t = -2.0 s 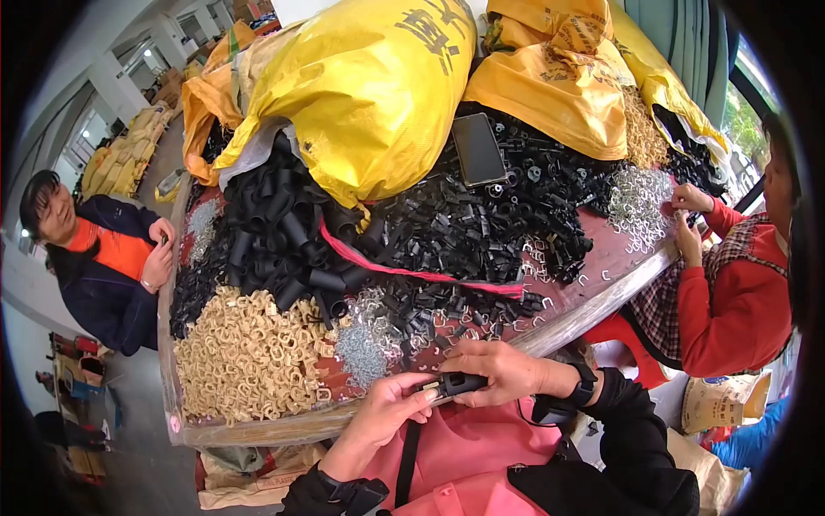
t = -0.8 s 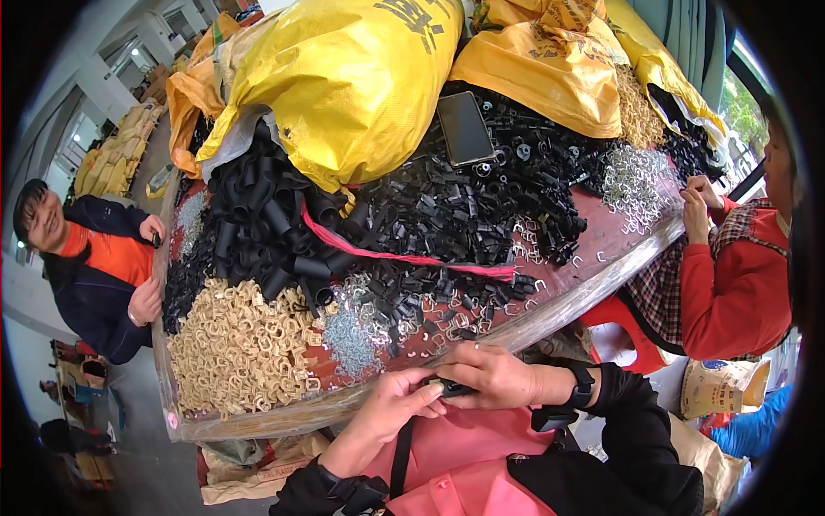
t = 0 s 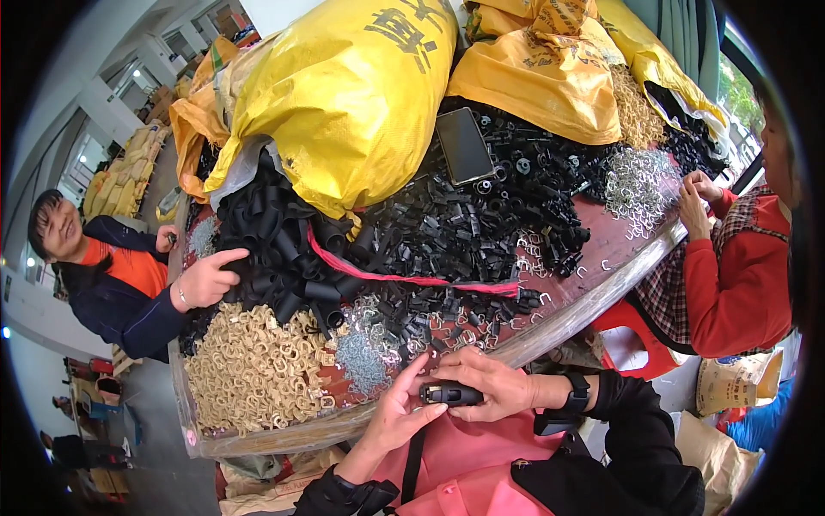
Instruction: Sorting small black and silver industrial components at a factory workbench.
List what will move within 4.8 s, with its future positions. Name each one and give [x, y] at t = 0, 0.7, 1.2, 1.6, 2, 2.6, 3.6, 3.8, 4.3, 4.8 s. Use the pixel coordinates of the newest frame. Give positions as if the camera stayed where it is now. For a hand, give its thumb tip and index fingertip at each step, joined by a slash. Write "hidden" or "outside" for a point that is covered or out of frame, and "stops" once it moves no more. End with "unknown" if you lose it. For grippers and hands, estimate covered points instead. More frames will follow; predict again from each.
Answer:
black plastic tube sleeve: [462, 395] [469, 412] [470, 417] [452, 429] [449, 425] [446, 434] hidden hidden hidden hidden
black plastic stem assembly with beige collar: [432, 392] [439, 401] [430, 413] [422, 424] [422, 420] hidden hidden hidden hidden hidden
left hand: [444, 405]/[427, 356] [450, 411]/[432, 357] [449, 415]/[434, 363] [412, 401]/[416, 329] [421, 399]/[452, 342] [429, 396]/[458, 359] [333, 341]/[331, 325] [317, 330]/[309, 316] [360, 327]/[353, 307] [514, 235]/[512, 221]
right hand: [458, 409]/[437, 372] [464, 442]/[436, 386] [468, 453]/[427, 400] [449, 468]/[404, 411] [450, 468]/[409, 410] [445, 472]/[423, 427] [564, 394]/[567, 378] [575, 386]/[574, 373] [531, 380]/[523, 370] [526, 379]/[512, 368]

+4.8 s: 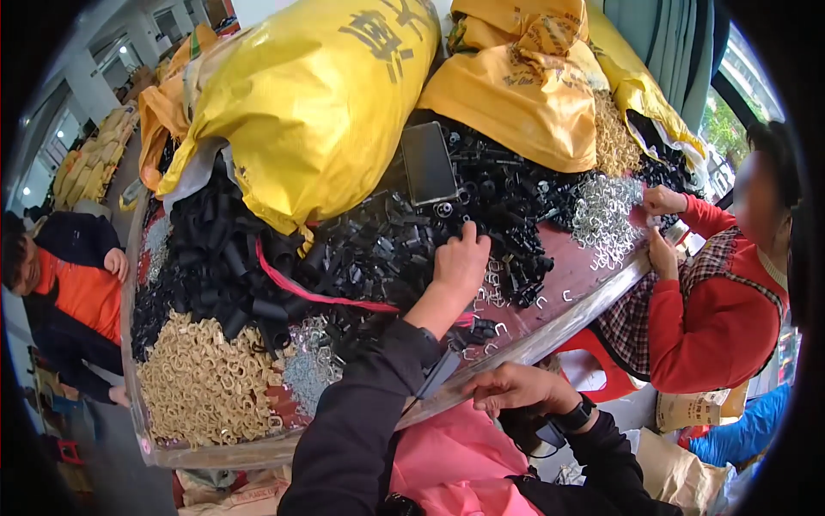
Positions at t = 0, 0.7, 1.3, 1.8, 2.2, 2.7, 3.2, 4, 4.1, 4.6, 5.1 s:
black plastic stem: hidden [386, 309] [349, 393] [373, 399] [372, 407] [360, 393] [372, 394] [380, 393] [381, 393] [386, 393] [360, 409]
left hand: [475, 259]/[474, 243] [373, 306]/[372, 288] [331, 396]/[344, 387] [362, 407]/[368, 394] [390, 410]/[386, 402] [379, 391]/[381, 392] [385, 401]/[391, 393] [375, 399]/[375, 384] [377, 404]/[379, 386] [376, 401]/[388, 387] [349, 415]/[363, 403]
right hand: [480, 408]/[466, 395] [442, 385]/[434, 378] [419, 386]/[416, 382] [417, 375]/[415, 370] [399, 407]/[401, 408] [391, 402]/[386, 390] [400, 408]/[397, 401] [391, 410]/[401, 404] [390, 414]/[399, 407] [402, 412]/[400, 405] [425, 359]/[425, 351]

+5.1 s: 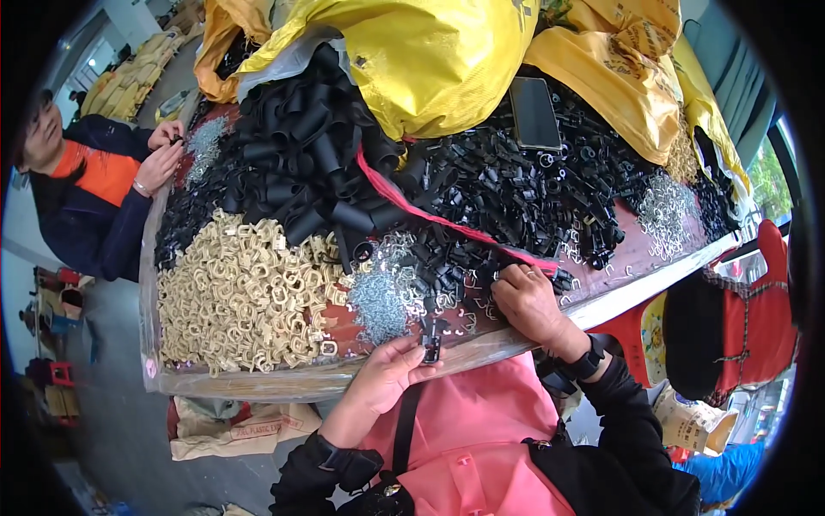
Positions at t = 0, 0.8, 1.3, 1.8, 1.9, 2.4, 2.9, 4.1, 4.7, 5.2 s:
black plastic stem: [431, 343] [422, 333] [420, 328] [433, 320] [435, 319] [433, 325] [447, 335] [320, 339] [361, 334] [449, 344]
beige plastic collar: hidden hidden hidden hidden hidden hidden hidden hidden [386, 316] [458, 345]
silver U-shaped metal clip: hidden hidden hidden [451, 310] [451, 312] [448, 320] [452, 342] [327, 346] [367, 342] hidden
left hand: [418, 349]/[433, 338] [409, 339]/[417, 331] [407, 335]/[413, 329] [419, 331]/[428, 320] [423, 329]/[431, 318] [424, 336]/[434, 318] [433, 344]/[444, 329] [316, 350]/[322, 340] [355, 343]/[359, 333] [437, 342]/[446, 335]
right hand: [500, 301]/[502, 293] [468, 322]/[466, 308] [453, 330]/[458, 317] [459, 311]/[456, 323] [457, 311]/[454, 325] [458, 323]/[456, 325] [467, 344]/[466, 341] [344, 307]/[338, 293] [394, 314]/[387, 307] [469, 338]/[458, 330]

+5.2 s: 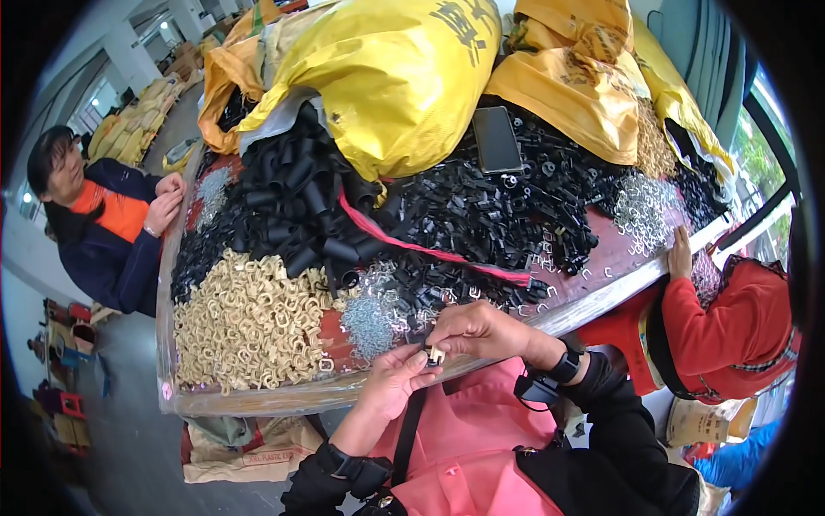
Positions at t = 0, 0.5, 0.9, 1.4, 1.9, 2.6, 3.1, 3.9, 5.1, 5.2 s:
black plastic stem: [431, 356] [383, 341] [374, 346] [405, 341] [432, 343] [413, 348] [416, 359] [357, 355] [411, 361] [412, 367]
black plastic tube sleeve: [348, 276] [348, 276] [348, 276] [348, 276] [348, 276] [348, 276] [348, 276] hidden [445, 352] [439, 364]
beige plastic collar: [436, 355] [385, 347] [375, 352] [406, 349] [433, 351] [413, 358] [390, 359] [354, 361] [402, 361] [408, 367]
small black plastic clip: hidden hidden hidden [466, 303] [448, 333] [423, 356] [418, 368] hidden hidden hidden
left hand: [418, 354]/[428, 348] [380, 347]/[388, 341] [368, 353]/[375, 345] [397, 348]/[405, 340] [426, 351]/[431, 342] [410, 360]/[415, 345] [406, 360]/[420, 352] [356, 363]/[365, 348] [403, 367]/[407, 349] [410, 373]/[414, 354]
right hand: [443, 346]/[432, 340] [473, 322]/[472, 305] [467, 307]/[466, 293] [471, 305]/[468, 307] [464, 335]/[449, 334] [432, 361]/[422, 350] [425, 373]/[417, 351] [361, 288]/[344, 263] [437, 342]/[429, 323] [429, 353]/[417, 336]

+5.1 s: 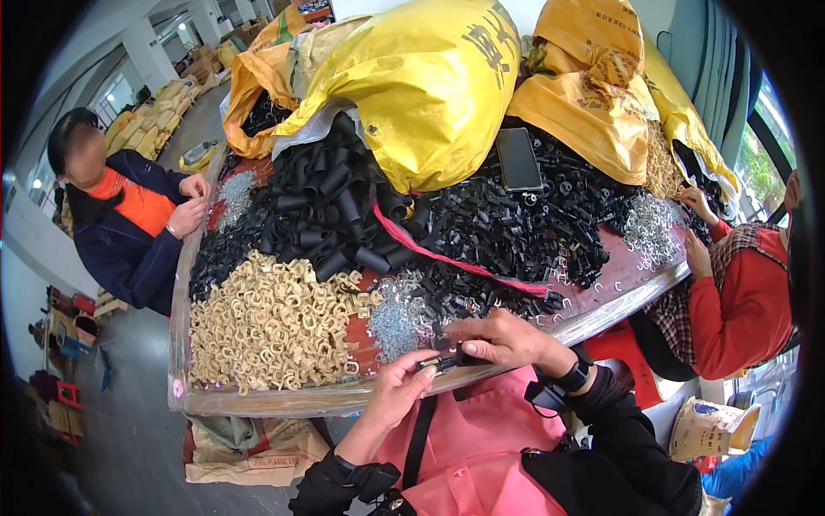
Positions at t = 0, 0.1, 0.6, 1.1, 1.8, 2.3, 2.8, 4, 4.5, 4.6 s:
black plastic stem: [437, 364] [438, 370] [431, 372] [438, 379] [461, 367] hidden hidden [426, 338] [424, 338] [430, 333]
black plastic tube sleeve: [472, 355] [466, 366] [453, 374] [462, 383] [481, 369] [449, 351] [450, 346] [451, 340] [469, 319] hidden
beige plastic collar: [429, 364] [434, 370] [428, 374] [443, 372] [467, 370] hidden hidden hidden hidden hidden
left hand: [430, 369]/[434, 352] [437, 375]/[440, 358] [435, 375]/[436, 363] [446, 378]/[447, 355] [463, 375]/[465, 355] [444, 357]/[447, 348] [437, 347]/[432, 343] [435, 343]/[434, 342] [428, 341]/[424, 338] [433, 343]/[427, 337]
right hand: [466, 344]/[456, 328] [459, 354]/[446, 340] [447, 354]/[434, 345] [472, 411]/[427, 363] [473, 386]/[451, 350] [456, 363]/[446, 333] [452, 357]/[445, 333] [450, 348]/[451, 336] [457, 328]/[459, 304] [439, 339]/[439, 320]

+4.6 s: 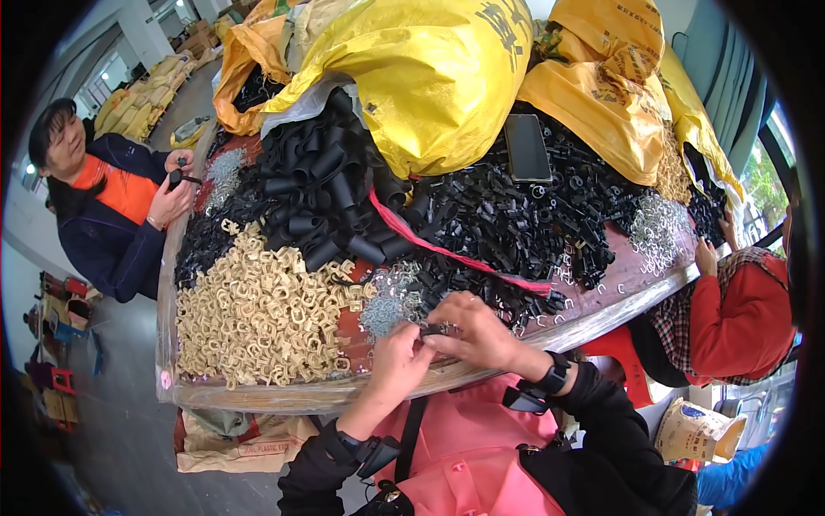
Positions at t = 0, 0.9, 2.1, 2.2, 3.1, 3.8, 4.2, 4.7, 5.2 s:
black plastic stem: [428, 332] [438, 345] [432, 344] [433, 346] [451, 353] [461, 375] [463, 381] hidden hidden
black plastic tube sleeve: hidden hidden [481, 321] [482, 322] [477, 355] [487, 376] [492, 387] [479, 392] [482, 399]
left hand: [431, 341]/[424, 334] [432, 342]/[428, 334] [428, 344]/[430, 335] [427, 344]/[429, 335] [448, 358]/[451, 344] [456, 365]/[459, 349] [455, 361]/[454, 342] [449, 321]/[475, 310] [471, 329]/[490, 317]
right hand: [438, 340]/[439, 319] [456, 350]/[449, 340] [482, 330]/[479, 307] [485, 332]/[480, 307] [483, 354]/[462, 331] [488, 393]/[455, 353] [495, 427]/[455, 360] [486, 423]/[456, 367] [484, 438]/[464, 387]

